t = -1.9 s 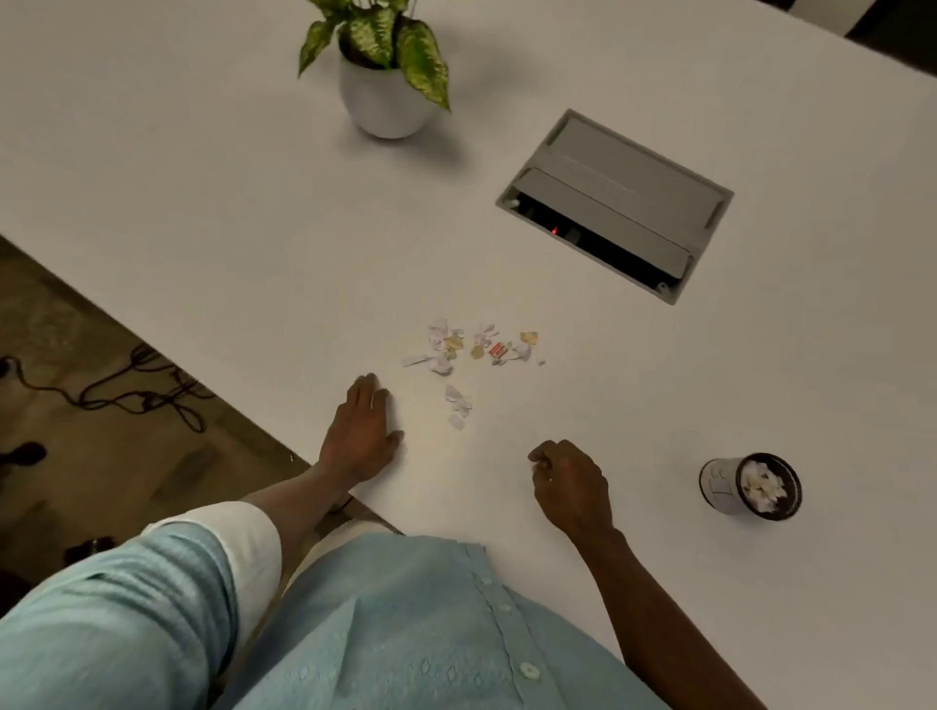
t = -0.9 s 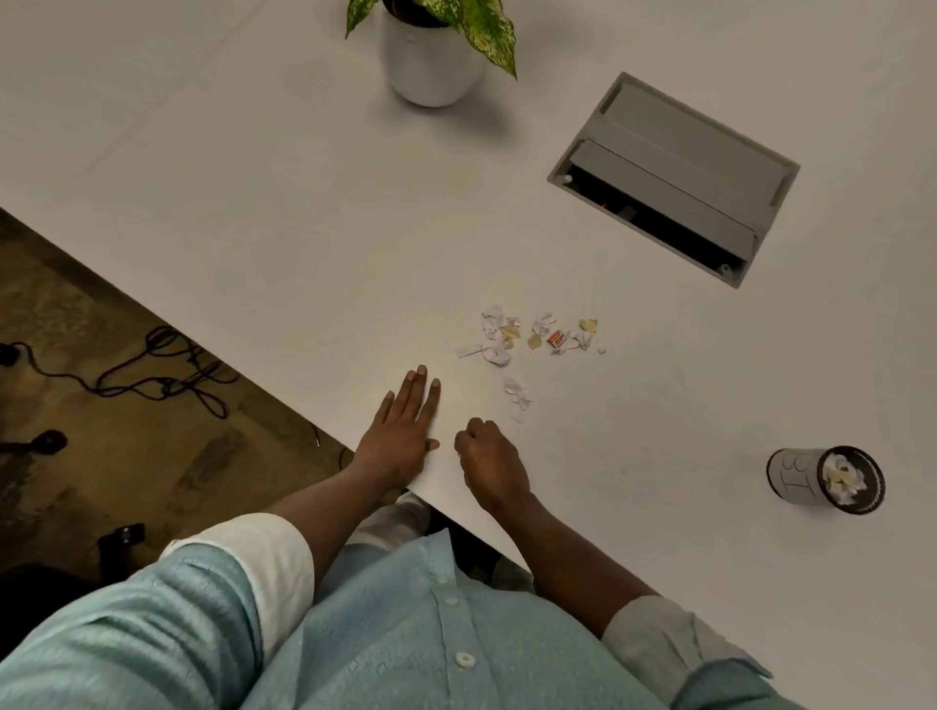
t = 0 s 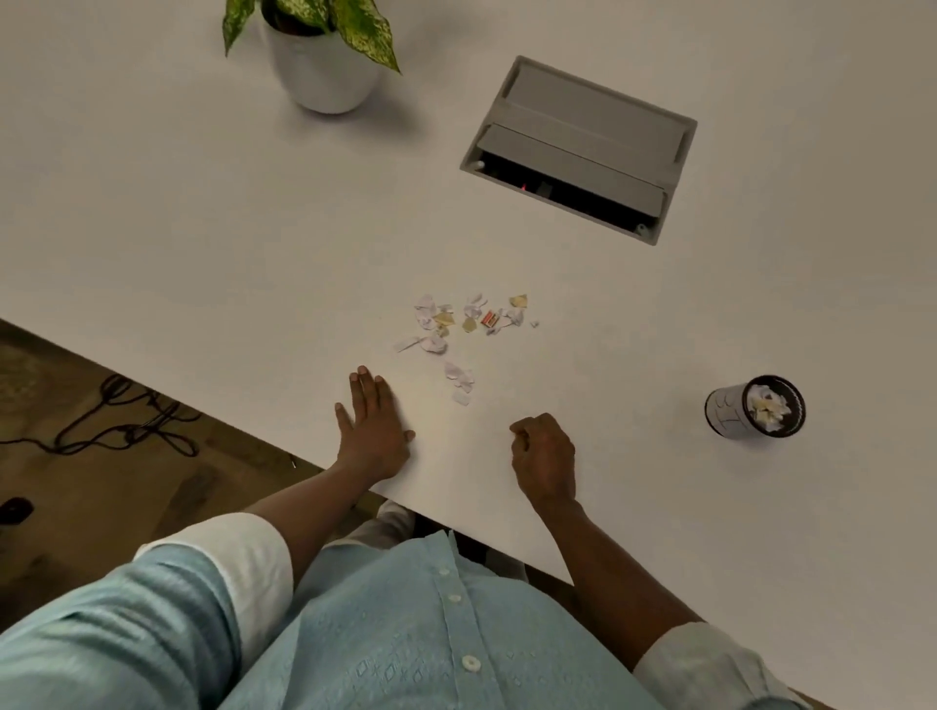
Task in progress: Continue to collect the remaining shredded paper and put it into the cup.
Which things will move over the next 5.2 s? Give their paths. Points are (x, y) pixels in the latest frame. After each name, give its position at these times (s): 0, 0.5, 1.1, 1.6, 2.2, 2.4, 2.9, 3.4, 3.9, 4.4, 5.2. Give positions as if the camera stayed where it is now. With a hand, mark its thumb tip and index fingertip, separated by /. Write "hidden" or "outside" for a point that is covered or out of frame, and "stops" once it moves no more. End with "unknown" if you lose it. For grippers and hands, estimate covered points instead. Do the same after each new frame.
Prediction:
small bunch of white paper scraps: (460, 382) (460, 382) (457, 375) (458, 380) (500, 400) (510, 402) (568, 402) (649, 397) (782, 403) (791, 418) hidden
crumpled white paper with thin strip: (430, 345) (430, 345) (430, 345) (430, 345) (430, 345) (433, 342) (447, 351) (577, 350) (765, 370) (784, 411) hidden
left hand: (409, 431)/(374, 382) (407, 442)/(372, 380) (404, 446)/(373, 380) (403, 443)/(374, 379) (426, 372)/(388, 353) (455, 348)/(415, 328) (436, 356)/(441, 353) (582, 354)/(584, 350) (769, 367)/(773, 369) (796, 408)/(800, 401) (613, 451)/(647, 381)
right hand: (526, 439)/(516, 430) (455, 397)/(467, 386) (477, 382)/(470, 353) (474, 387)/(459, 383) (500, 401)/(493, 394) (510, 402)/(502, 393) (568, 404)/(563, 394) (645, 398)/(648, 386) (795, 404)/(805, 401) (840, 421)/(823, 409) (735, 409)/(772, 399)

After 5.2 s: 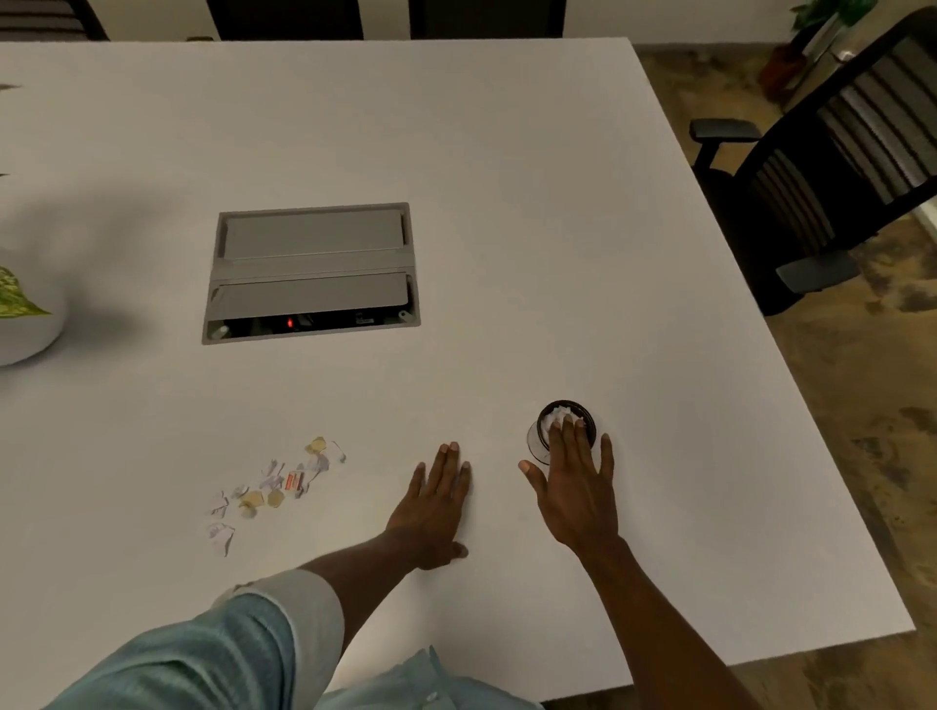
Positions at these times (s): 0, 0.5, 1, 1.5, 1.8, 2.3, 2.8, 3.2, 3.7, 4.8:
bunch of orange, yellow and white paper scraps: (287, 483) (287, 483) (287, 483) (290, 483) (292, 485) (295, 489) (376, 465) (488, 432) (562, 424) hidden
bunch of white and yellow paper scraps: (318, 455) (318, 455) (318, 455) (316, 463) (324, 467) (336, 473) (431, 457) (520, 439) (586, 435) hidden
left hand: (468, 545)/(464, 460) (429, 530)/(426, 493) (297, 524)/(279, 512) (308, 505)/(258, 469) (290, 493)/(279, 477) (277, 501)/(287, 495) (381, 464)/(375, 460) (495, 435)/(488, 429) (560, 429)/(560, 427) (460, 543)/(453, 461)
right hand: (529, 460)/(561, 426) (520, 461)/(532, 427) (362, 499)/(358, 460) (322, 488)/(297, 438) (310, 480)/(288, 453) (328, 473)/(322, 475) (410, 461)/(414, 458) (506, 445)/(513, 444) (587, 431)/(591, 428) (529, 463)/(556, 422)

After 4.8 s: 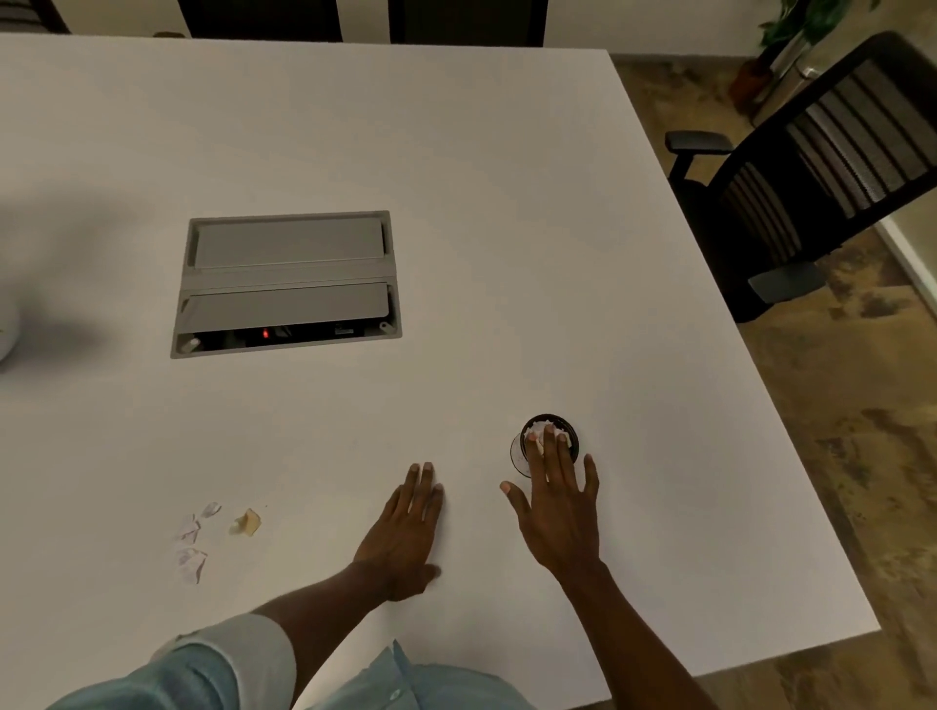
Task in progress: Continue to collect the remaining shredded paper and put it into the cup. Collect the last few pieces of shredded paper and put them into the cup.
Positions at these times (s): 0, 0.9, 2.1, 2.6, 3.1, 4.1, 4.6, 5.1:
pair of crumpled white paper scraps: (190, 549) (190, 549) hidden (197, 574) (268, 569) (535, 452) (551, 436) hidden
crumpled yellowish paper scrap: (247, 521) (247, 521) hidden (221, 544) (329, 510) (566, 459) (566, 442) hidden
left hand: (444, 561)/(437, 477) (303, 590)/(301, 546) unknown
right hand: (513, 479)/(540, 437) (402, 512)/(395, 503) unknown

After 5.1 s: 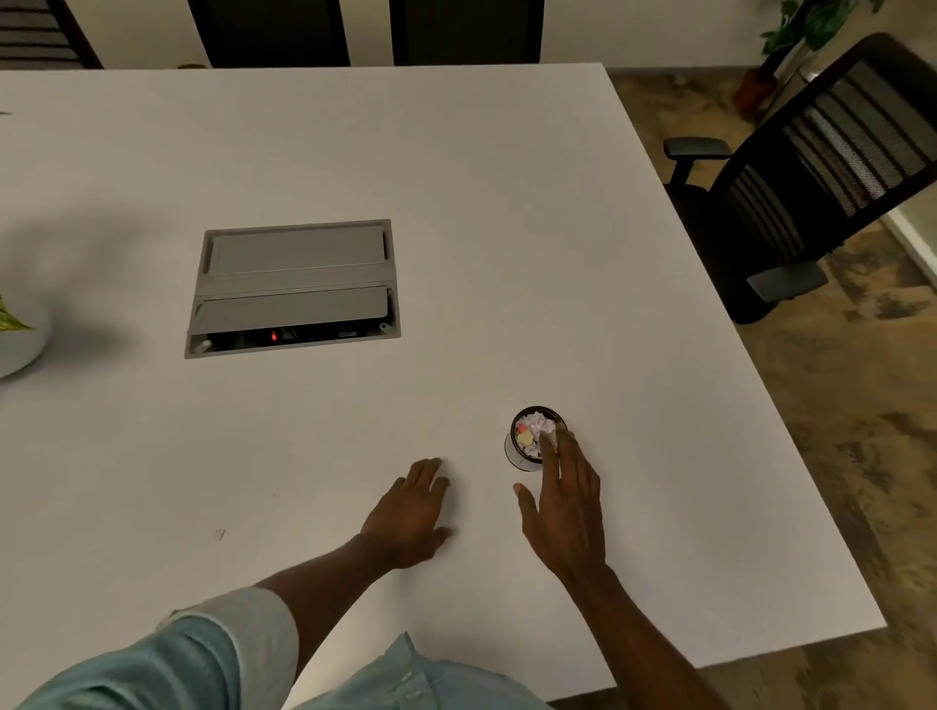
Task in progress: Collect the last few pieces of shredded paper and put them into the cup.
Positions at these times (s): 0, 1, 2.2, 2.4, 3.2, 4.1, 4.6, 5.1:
tiny white paper scrap: (220, 534) (220, 534) (220, 534) (220, 534) (218, 538) (456, 509) (560, 452) (559, 425)
left hand: (451, 525)/(444, 477) (398, 576)/(416, 496) (306, 641)/(219, 592) (307, 650)/(222, 593) (288, 667)/(220, 595) (409, 555)/(379, 479) (446, 543)/(418, 463) (445, 542)/(419, 463)
right hand: (521, 486)/(550, 436) (490, 482)/(531, 425) (306, 552)/(298, 539) (262, 549)/(258, 540) (204, 532)/(203, 540) (451, 517)/(443, 512) (563, 461)/(561, 455) (566, 436)/(559, 427)

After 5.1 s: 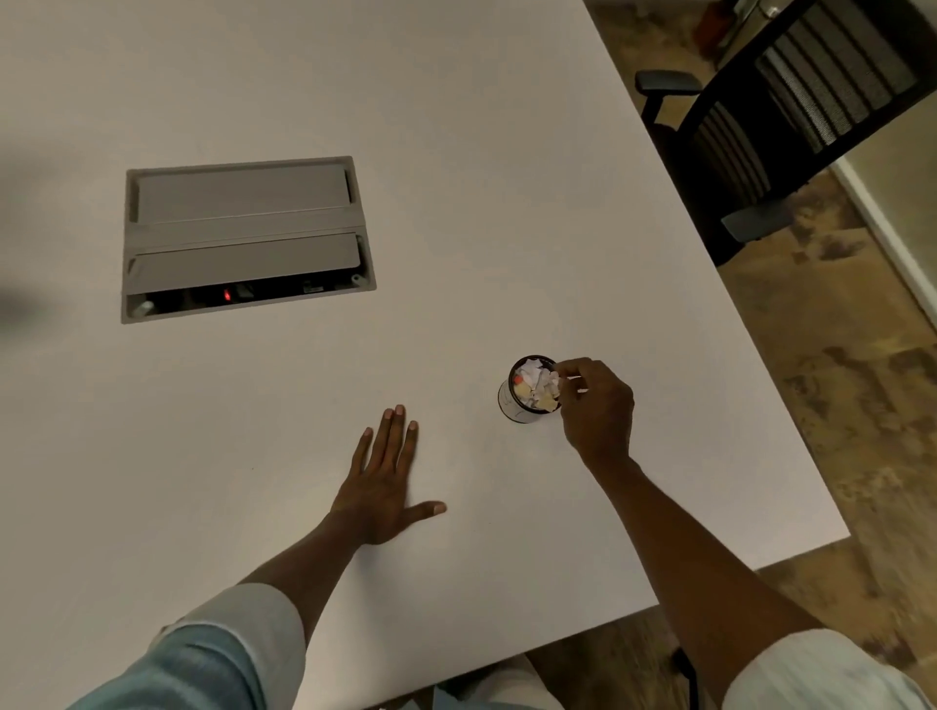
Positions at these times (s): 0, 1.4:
right hand: (569, 383)/(561, 374) (516, 436)/(531, 401)

